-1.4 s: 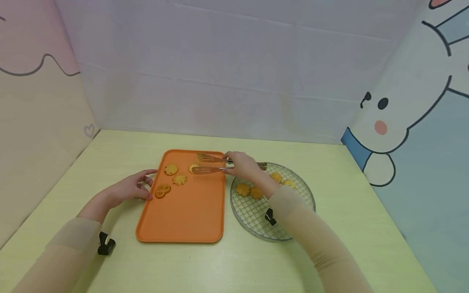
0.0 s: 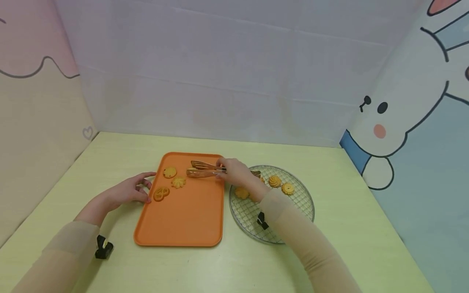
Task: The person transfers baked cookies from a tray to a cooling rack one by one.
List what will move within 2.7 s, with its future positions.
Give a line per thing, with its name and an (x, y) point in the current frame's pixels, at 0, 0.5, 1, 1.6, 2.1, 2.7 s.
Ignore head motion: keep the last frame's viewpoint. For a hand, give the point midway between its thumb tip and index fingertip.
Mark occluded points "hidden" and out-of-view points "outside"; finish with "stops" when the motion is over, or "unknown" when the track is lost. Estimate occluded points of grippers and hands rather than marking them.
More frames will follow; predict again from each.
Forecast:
metal tongs: (223, 171) (225, 170) (233, 161) (250, 154) (263, 155) hidden
round swirl cookie: (192, 172) (193, 171) (199, 160) (211, 152) (221, 152) hidden
right hand: (214, 173) (217, 170) (225, 162) (241, 155) (253, 156) unknown

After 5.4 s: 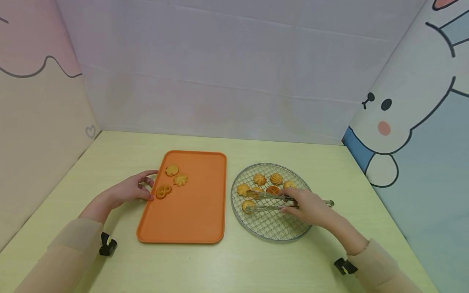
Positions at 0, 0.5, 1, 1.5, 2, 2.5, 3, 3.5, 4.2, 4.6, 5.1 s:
metal tongs: (289, 203) (287, 194) (283, 180) (269, 173) (251, 170) (234, 169) (223, 173) (215, 174) (210, 175) stops
right hand: (278, 203) (276, 195) (271, 182) (257, 175) (240, 170) (223, 169) (212, 175) (206, 177) (202, 177) stops

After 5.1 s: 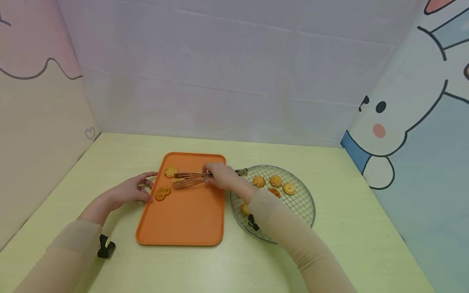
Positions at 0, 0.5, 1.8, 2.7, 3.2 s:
metal tongs: (210, 177) (212, 176) (228, 169) (251, 167) (270, 172)
ridged leaf-shaped cookie: (180, 183) (182, 181) (194, 175) (211, 175) (228, 180)
right hand: (202, 179) (205, 178) (220, 171) (243, 170) (260, 174)

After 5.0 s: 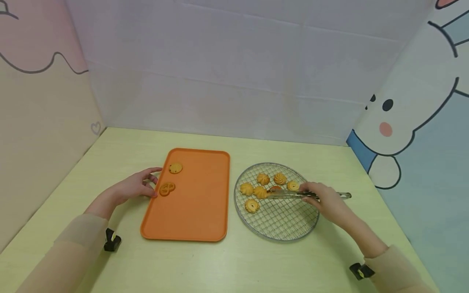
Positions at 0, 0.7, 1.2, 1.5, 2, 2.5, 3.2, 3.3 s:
metal tongs: hidden (307, 196) (307, 199) (307, 201) (307, 204) (305, 195) (287, 178) (284, 176)
ridged leaf-shaped cookie: hidden (271, 198) (272, 201) (272, 206) stops

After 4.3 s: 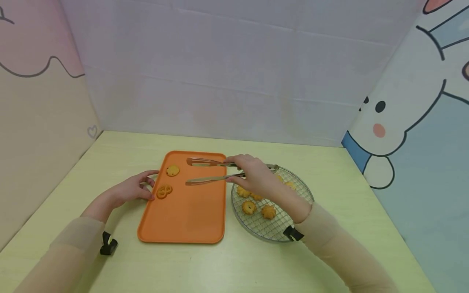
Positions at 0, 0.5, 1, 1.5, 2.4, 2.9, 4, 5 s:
metal tongs: hidden (214, 173) (205, 179) (202, 182) (196, 181) (201, 180) (214, 175) (237, 172)
pretzel-shaped cookie: (164, 191) (164, 191) (164, 191) (164, 191) (165, 190) (168, 189) (175, 183) (192, 180)

